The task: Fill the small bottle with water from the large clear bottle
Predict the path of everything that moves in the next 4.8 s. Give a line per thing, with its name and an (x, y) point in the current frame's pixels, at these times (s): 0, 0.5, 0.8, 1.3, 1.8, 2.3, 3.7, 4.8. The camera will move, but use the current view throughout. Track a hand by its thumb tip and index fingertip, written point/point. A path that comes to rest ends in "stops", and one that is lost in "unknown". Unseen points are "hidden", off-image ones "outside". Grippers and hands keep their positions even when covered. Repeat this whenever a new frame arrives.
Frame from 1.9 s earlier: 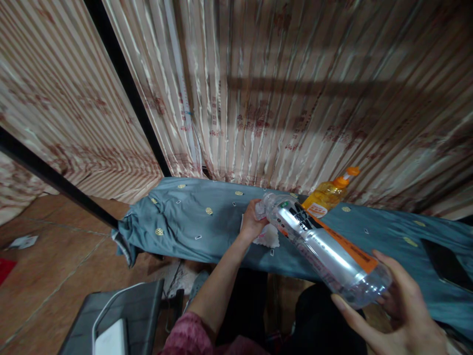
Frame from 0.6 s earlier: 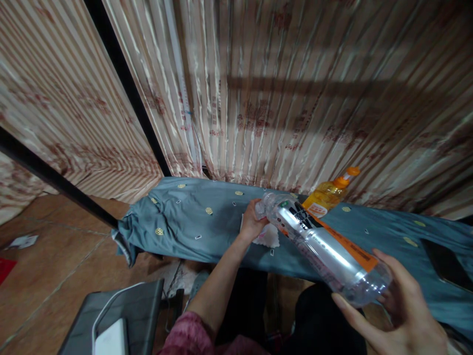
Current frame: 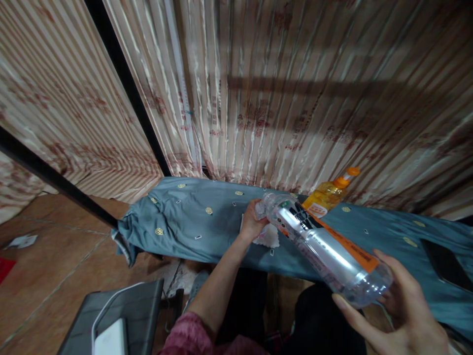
right hand: (338, 293)/(376, 252) (338, 294)/(376, 252) (337, 296)/(376, 253) (338, 294)/(375, 253) (338, 295)/(376, 253) (338, 292)/(376, 251) (343, 296)/(387, 253) (341, 290)/(373, 251)

